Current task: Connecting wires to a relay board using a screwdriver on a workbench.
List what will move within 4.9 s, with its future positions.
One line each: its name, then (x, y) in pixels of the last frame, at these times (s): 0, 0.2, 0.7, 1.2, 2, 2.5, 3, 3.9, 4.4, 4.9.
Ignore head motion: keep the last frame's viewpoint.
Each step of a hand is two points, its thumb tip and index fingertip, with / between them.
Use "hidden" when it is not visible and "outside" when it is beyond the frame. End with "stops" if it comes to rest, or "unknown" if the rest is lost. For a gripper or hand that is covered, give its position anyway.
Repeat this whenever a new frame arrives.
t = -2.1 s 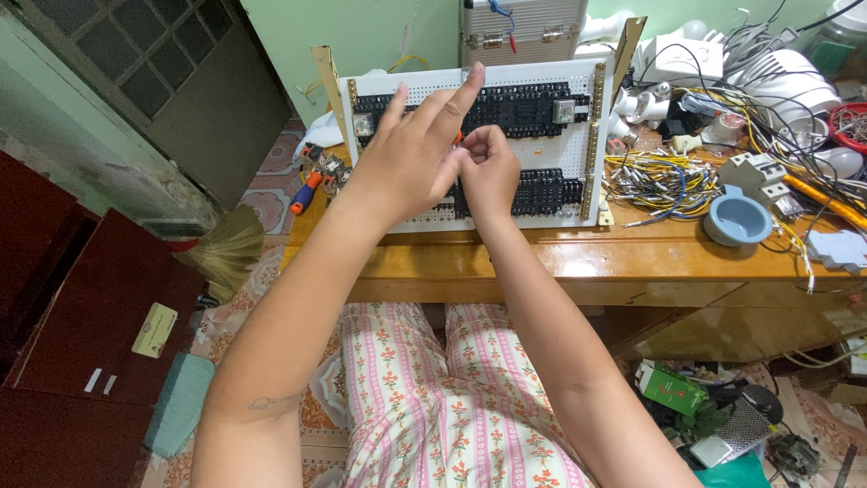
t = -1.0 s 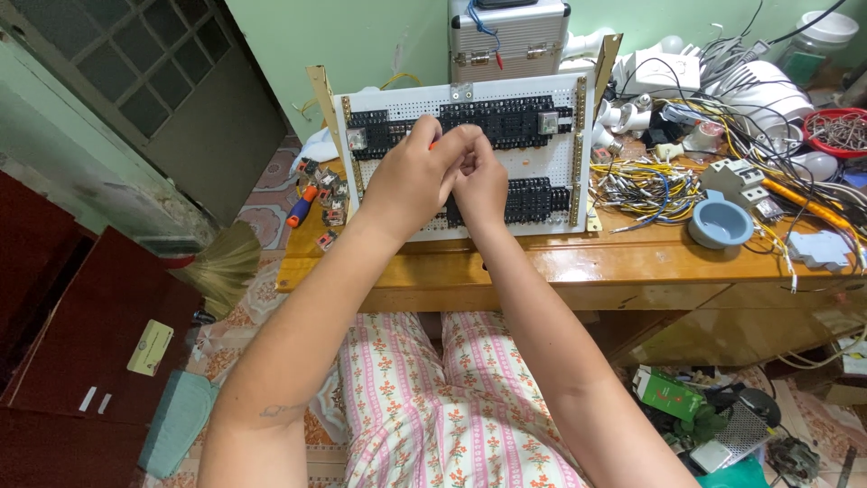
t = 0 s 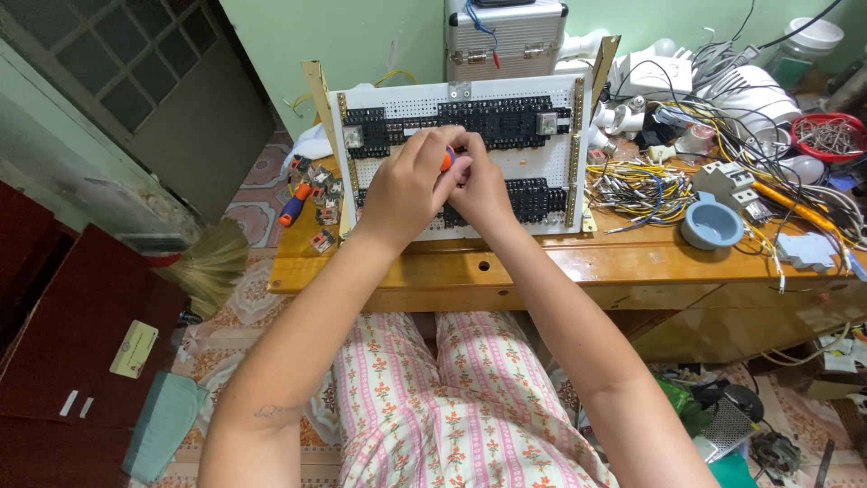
orange and blue screwdriver: (446, 160) (436, 155) (410, 149) (401, 141) (395, 158) (400, 160) (403, 163) (361, 177) (413, 206) (448, 199)
left hand: (464, 159)/(460, 133) (453, 157)/(440, 131) (391, 129)/(385, 116) (372, 123)/(365, 110) (356, 149)/(349, 140) (361, 153)/(354, 147) (364, 156)/(357, 150) (322, 180)/(312, 175) (401, 213)/(399, 207) (454, 217)/(470, 204)
right hand: (438, 178)/(452, 147) (444, 188)/(446, 144) (472, 170)/(451, 166) (460, 135)/(467, 133) (467, 143)/(454, 139) (455, 157)/(461, 145) (455, 172)/(457, 159) (454, 159)/(455, 150) (455, 172)/(456, 156) (454, 177)/(456, 154)

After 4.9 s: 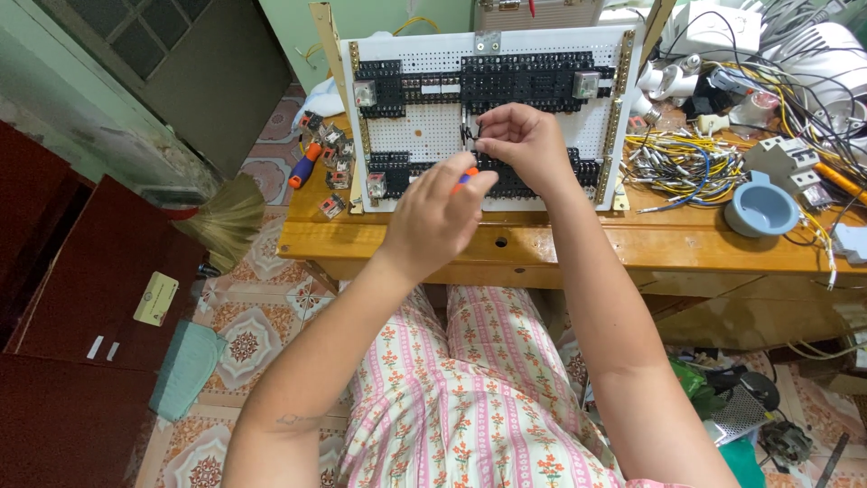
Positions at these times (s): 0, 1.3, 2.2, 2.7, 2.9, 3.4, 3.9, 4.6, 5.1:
orange and blue screwdriver: (469, 175) (470, 180) (409, 139) (410, 145) (416, 144) stops
short black wire with white ends: (473, 131) (474, 129) (470, 109) (471, 131) stops
left hand: (474, 194)/(493, 181) (482, 200)/(471, 164) (391, 153)/(406, 128) (401, 160)/(406, 137) stops
right hand: (477, 147)/(480, 120) (478, 135)/(478, 123) (473, 75)/(466, 86) (476, 144)/(475, 143) (481, 151)/(478, 144) (482, 140)/(475, 133) (483, 147)/(481, 144) (486, 136)/(480, 138) (480, 143)/(480, 145)

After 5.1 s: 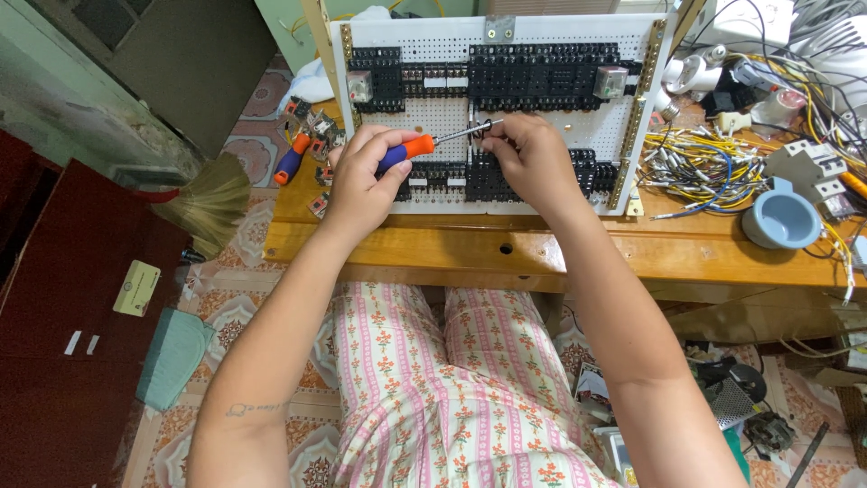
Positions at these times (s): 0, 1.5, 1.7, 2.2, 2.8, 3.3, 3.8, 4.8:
orange and blue screwdriver: (420, 145) (481, 189) (501, 218) (494, 201) (492, 203) (490, 198) (498, 199) (488, 194)
left hand: (409, 163)/(416, 136) (490, 217)/(492, 218) (522, 235)/(536, 214) (500, 243)/(528, 201) (504, 240)/(528, 227) (498, 243)/(518, 225) (501, 237)/(527, 227) (490, 231)/(518, 219)

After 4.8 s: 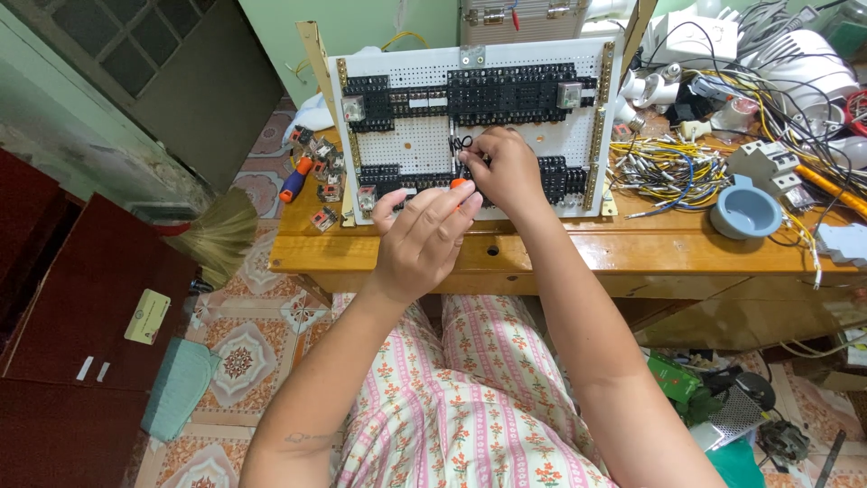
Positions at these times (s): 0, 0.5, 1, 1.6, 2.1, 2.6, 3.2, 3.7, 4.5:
orange and blue screwdriver: (459, 184) (460, 204) (407, 299) (410, 330) (410, 333) (415, 331) stops
left hand: (464, 219)/(485, 203) (462, 213)/(493, 205) (382, 297)/(372, 279) (387, 324)/(385, 309) (385, 326)/(383, 311) (389, 321)/(386, 306) (391, 319)/(391, 306) stops
right hand: (464, 158)/(472, 158) (466, 160)/(474, 159) (463, 153)/(470, 155) (449, 150)/(451, 137) (453, 176)/(494, 139) (559, 183)/(577, 163) (580, 186)/(593, 168) (636, 180)/(617, 166) (703, 93)/(701, 87)

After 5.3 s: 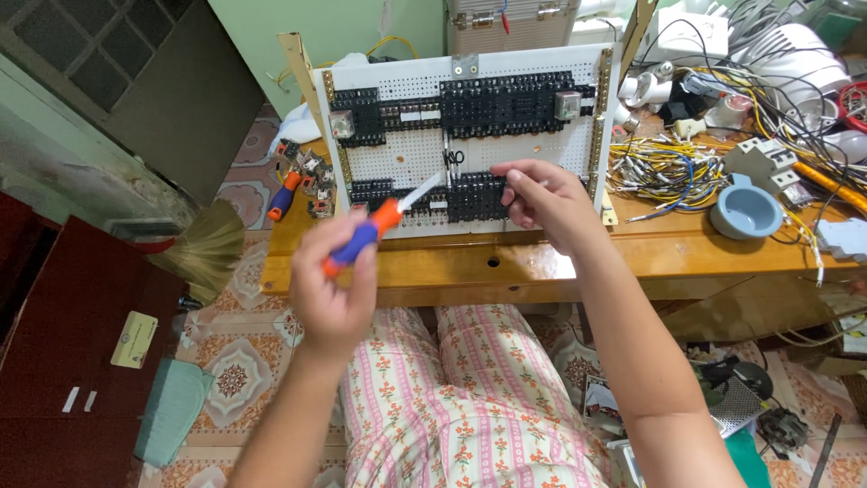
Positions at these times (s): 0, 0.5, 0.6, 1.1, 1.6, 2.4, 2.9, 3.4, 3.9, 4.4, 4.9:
orange and blue screwdriver: (386, 217) (427, 146) (428, 143) (475, 157) (467, 150) (455, 140) hidden hidden hidden (459, 150) (457, 148)
short black wire with white ends: (512, 194) (507, 194) (504, 195) (488, 157) hidden hidden (478, 161) (481, 149) (469, 164) hidden hidden
left hand: (368, 247)/(352, 229) (424, 167)/(419, 146) (425, 165)/(423, 144) (465, 171)/(492, 161) (476, 159)/(473, 123) (470, 163)/(495, 98) (464, 170)/(471, 90) (459, 172)/(485, 85) (466, 171)/(486, 87) (473, 158)/(468, 90) (473, 160)/(467, 88)
right hand: (513, 176)/(497, 169) (514, 181)/(508, 149) (518, 175)/(505, 151) (482, 153)/(477, 145) (464, 154)/(466, 147) (470, 160)/(469, 152) (469, 167)/(470, 143) (473, 151)/(484, 151) (470, 167)/(474, 170) (469, 159)/(464, 156) (468, 167)/(459, 153)

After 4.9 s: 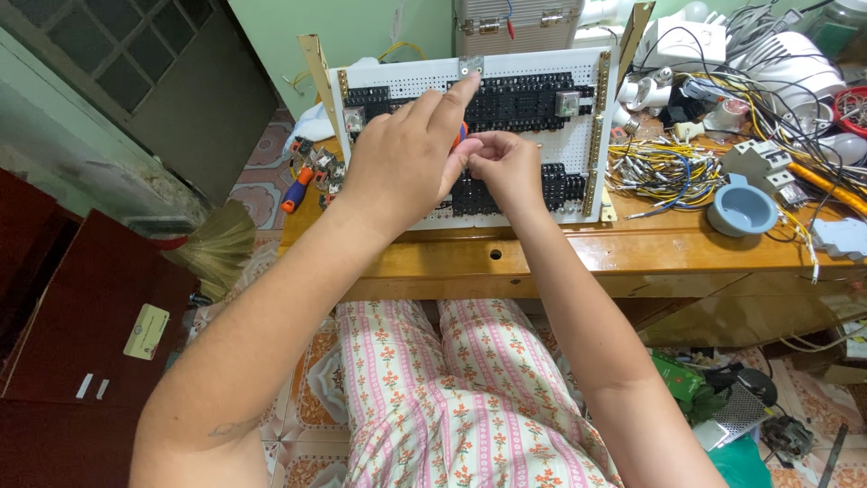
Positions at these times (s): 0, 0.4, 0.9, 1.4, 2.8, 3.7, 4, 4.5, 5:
orange and blue screwdriver: (462, 133) (459, 132) (462, 132) (466, 132) (452, 110) (470, 106) (467, 108) (462, 110) (456, 113)
left hand: (477, 145)/(472, 76) (473, 147)/(464, 83) (486, 135)/(478, 70) (479, 143)/(477, 50) (449, 115)/(459, 54) (481, 134)/(517, 80) (479, 128)/(505, 86) (473, 134)/(501, 100) (459, 130)/(503, 91)
right hand: (473, 157)/(465, 144) (476, 155)/(470, 148) (473, 143)/(468, 157) (465, 138)/(462, 150) (457, 136)/(468, 133) (473, 139)/(480, 140) (471, 141)/(479, 143) (467, 141)/(478, 140) (464, 142)/(477, 141)

